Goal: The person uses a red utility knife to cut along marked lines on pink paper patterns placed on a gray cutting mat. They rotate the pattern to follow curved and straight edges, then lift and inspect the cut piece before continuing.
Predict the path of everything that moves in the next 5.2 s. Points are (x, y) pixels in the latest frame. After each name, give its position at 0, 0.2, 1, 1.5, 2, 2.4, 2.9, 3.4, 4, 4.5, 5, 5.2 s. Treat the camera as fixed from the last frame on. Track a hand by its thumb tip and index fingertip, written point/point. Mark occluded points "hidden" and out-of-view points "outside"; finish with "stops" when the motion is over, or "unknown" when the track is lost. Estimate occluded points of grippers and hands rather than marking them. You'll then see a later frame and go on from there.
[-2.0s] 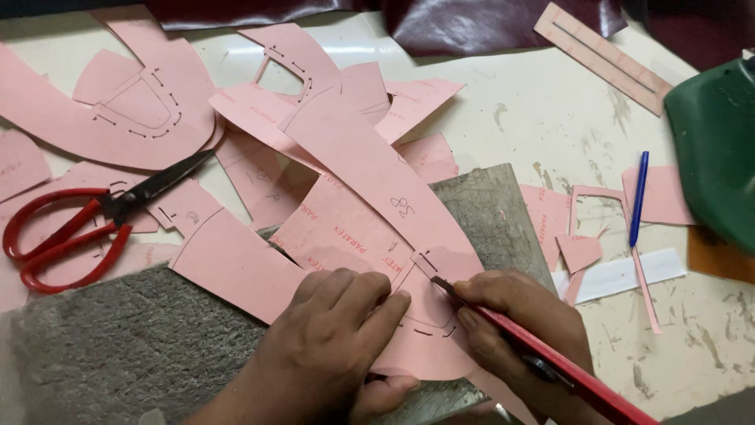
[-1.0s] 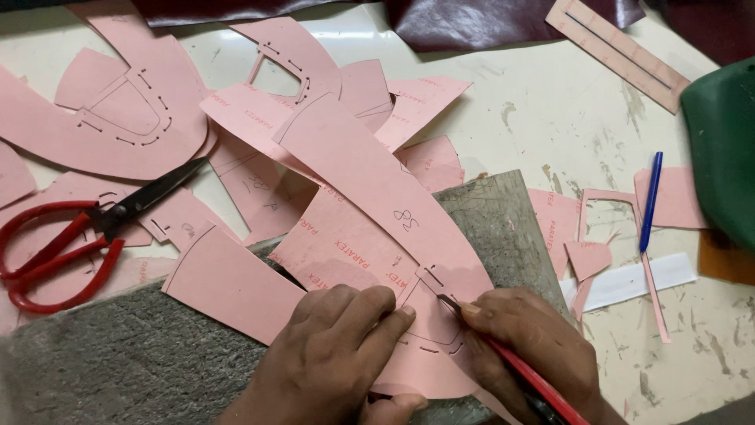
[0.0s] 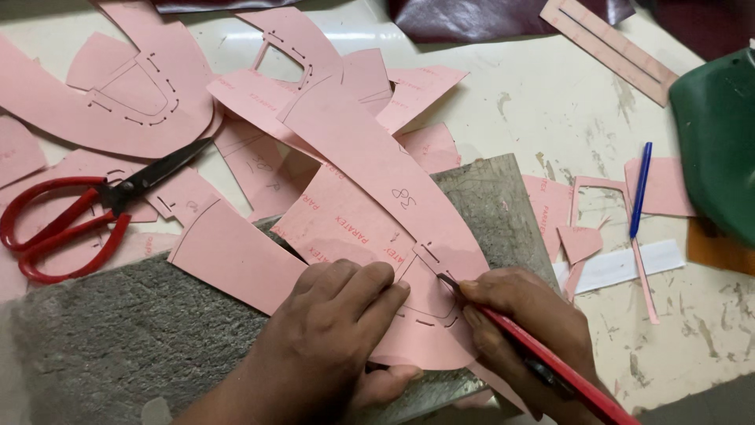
red utility knife: (540, 352) (533, 354) (527, 354) (531, 357) (519, 349) (509, 352) (508, 353) (509, 354) (520, 363) stops
pink U-shaped paper pattern marked 38: (416, 269) (415, 271) (417, 273) (417, 274) (385, 263) stops
pink Paratex-printed paper offcut: (336, 220) (336, 220) (336, 220) (336, 220) (318, 227) (319, 227) (319, 227) (319, 227) (316, 236) stops
left hand: (414, 378)/(399, 285) (408, 383)/(396, 286) (412, 385)/(396, 292) (414, 384)/(395, 293) (386, 373)/(373, 289) (386, 377)/(375, 289) (385, 380)/(376, 289) (385, 382)/(374, 292) (398, 378)/(380, 292) (394, 384)/(376, 291) stops
right hand: (472, 309)/(469, 286) (472, 315)/(472, 289) (476, 318)/(481, 295) (478, 320)/(482, 296) (446, 320)/(441, 291) (449, 313)/(445, 290) (450, 317)/(450, 292) (448, 315)/(455, 293) (461, 337)/(452, 301) (456, 318)/(456, 296) (459, 319)/(459, 295) (462, 322)/(462, 295)

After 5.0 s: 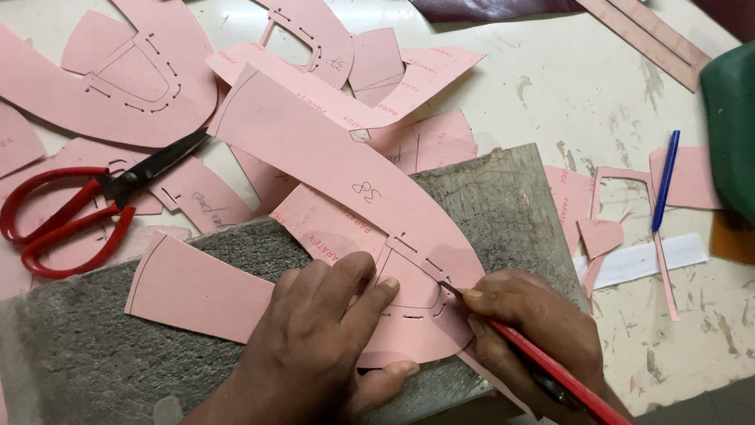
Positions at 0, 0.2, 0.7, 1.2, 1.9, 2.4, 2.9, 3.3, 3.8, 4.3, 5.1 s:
red utility knife: (538, 355) (538, 356) (540, 357) (537, 358) (529, 360) (535, 358) (526, 361) (538, 359) (525, 359) (518, 362) (515, 365)
pink U-shaped paper pattern marked 38: (395, 260) (395, 260) (391, 266) (391, 265) (388, 269) (392, 276) (393, 276) (391, 278) stops
pink Paratex-printed paper offcut: (326, 227) (326, 227) (329, 241) (328, 241) (332, 253) (339, 179) (338, 176) (336, 185) (337, 195) stops
left hand: (402, 379)/(387, 285) (401, 380)/(386, 284) (420, 373)/(387, 289) (421, 371)/(386, 287) (425, 367)/(388, 291) (432, 373)/(396, 298) (430, 365)/(394, 297) (441, 380)/(399, 300) (454, 366)/(401, 305) stops

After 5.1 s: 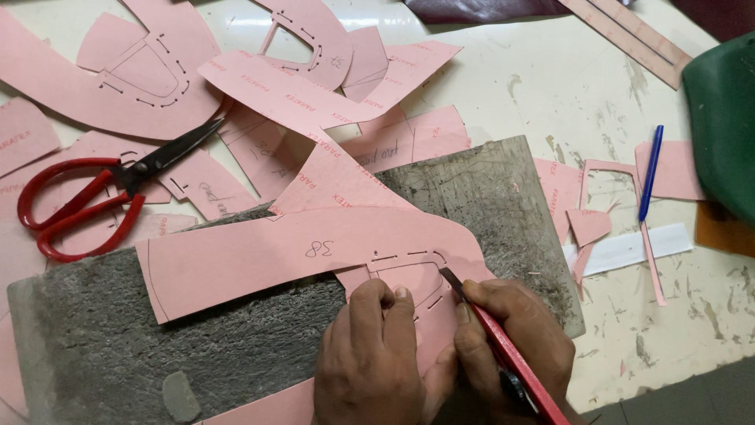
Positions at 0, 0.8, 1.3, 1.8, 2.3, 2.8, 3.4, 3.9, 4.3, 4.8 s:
red utility knife: (510, 349) (539, 346) (544, 325) (530, 342) (523, 345) (545, 322) (539, 270) (536, 286) (537, 288) (540, 276)
pink U-shaped paper pattern marked 38: (390, 276) (391, 274) (402, 295) (397, 297) (395, 300) (396, 289) (391, 267) stops
pink Paratex-printed paper offcut: (334, 188) (334, 188) (320, 169) (323, 172) (322, 172) (322, 167) (324, 152) stops
left hand: (447, 355)/(400, 292) (453, 363)/(403, 293) (409, 222)/(392, 212) (421, 225)/(393, 228) (420, 225)/(395, 228) (415, 213)/(392, 217) (402, 206)/(369, 194) stops
right hand: (468, 309)/(474, 288) (474, 310)/(474, 283) (464, 292)/(454, 263) (460, 299)/(459, 272) (460, 298)/(461, 274) (465, 283)/(457, 254) (442, 253)/(436, 234) (450, 259)/(444, 240) (452, 258)/(445, 240) (449, 252)/(445, 232)

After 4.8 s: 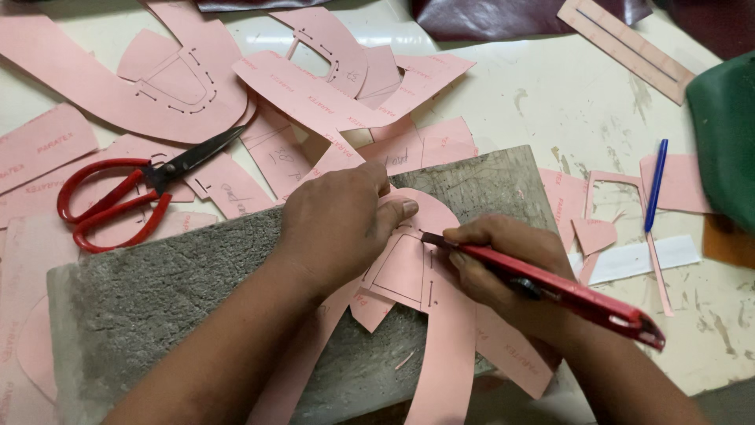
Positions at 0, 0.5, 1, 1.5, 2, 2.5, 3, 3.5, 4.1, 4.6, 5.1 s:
red utility knife: (546, 283) (546, 233) (545, 253) (546, 264) (543, 268) (538, 282) (536, 292) (539, 300) (526, 313) (527, 316) (539, 302)
pink U-shaped paper pattern marked 38: (399, 272) (418, 258) (417, 265) (418, 267) (422, 266) stops
left hand: (410, 206)/(378, 200) (404, 194)/(373, 182) (418, 198)/(383, 184) (420, 197)/(383, 185) (421, 197)/(384, 182) (431, 203)/(384, 188) (429, 203)/(384, 191) (425, 195)/(399, 190) (430, 193)/(395, 190) stops
right hand: (456, 258)/(453, 239) (453, 235)/(445, 215) (453, 243)/(453, 229) (449, 246)/(453, 232) (452, 249)/(450, 227) (462, 250)/(458, 229) (460, 255)/(457, 232) (456, 256)/(454, 232) (457, 259)/(457, 238) stops

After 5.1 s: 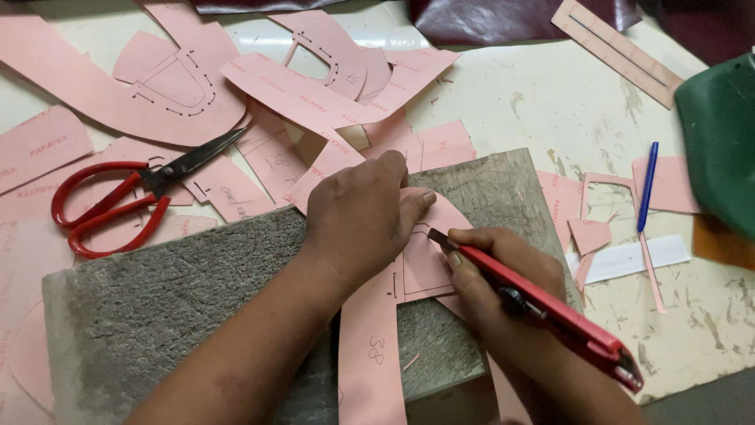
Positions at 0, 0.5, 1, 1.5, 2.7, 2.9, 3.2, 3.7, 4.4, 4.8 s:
red utility knife: (537, 302) (524, 318) (519, 324) (523, 327) (527, 331) (527, 332) (527, 334) (527, 337) (525, 348) (524, 353)
right hand: (458, 259)/(459, 239) (454, 266)/(455, 242) (455, 268)/(457, 248) (457, 274)/(459, 250) (463, 278)/(466, 258) (461, 278)/(463, 258) (461, 283)/(466, 262) (464, 289)/(469, 268) (466, 301)/(471, 279) (468, 306)/(475, 284)

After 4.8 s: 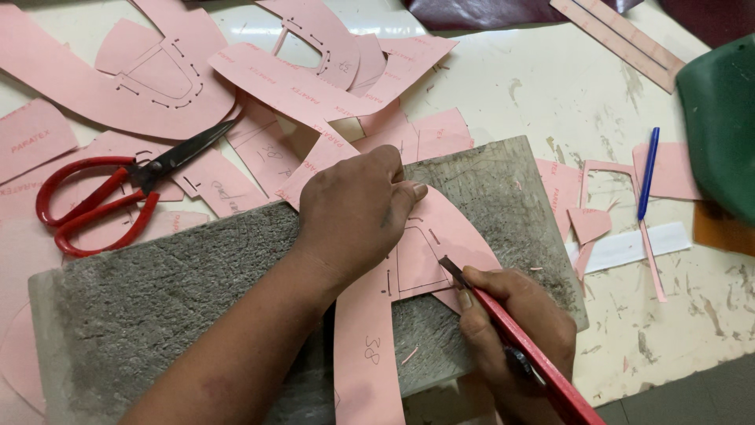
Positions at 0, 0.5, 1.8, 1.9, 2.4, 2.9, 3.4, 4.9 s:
red utility knife: (524, 344) (524, 346) (523, 354) (525, 354) (557, 350) (631, 291) (517, 237) (648, 267)
pink U-shaped paper pattern marked 38: (420, 269) (419, 270) (420, 269) (420, 269) (422, 270) (423, 259) (426, 259) (443, 218)
left hand: (419, 189)/(394, 187) (418, 188)/(394, 189) (416, 188)/(394, 187) (418, 187)/(393, 185) (411, 222)/(412, 195) (401, 183)/(411, 197) (413, 192)/(413, 203) (403, 213)/(407, 175)
right hand: (466, 297)/(473, 274) (469, 303)/(475, 279) (477, 315)/(482, 290) (476, 317)/(482, 290) (490, 316)/(484, 285) (529, 288)/(495, 280) (463, 261)/(455, 246) (600, 244)/(559, 232)

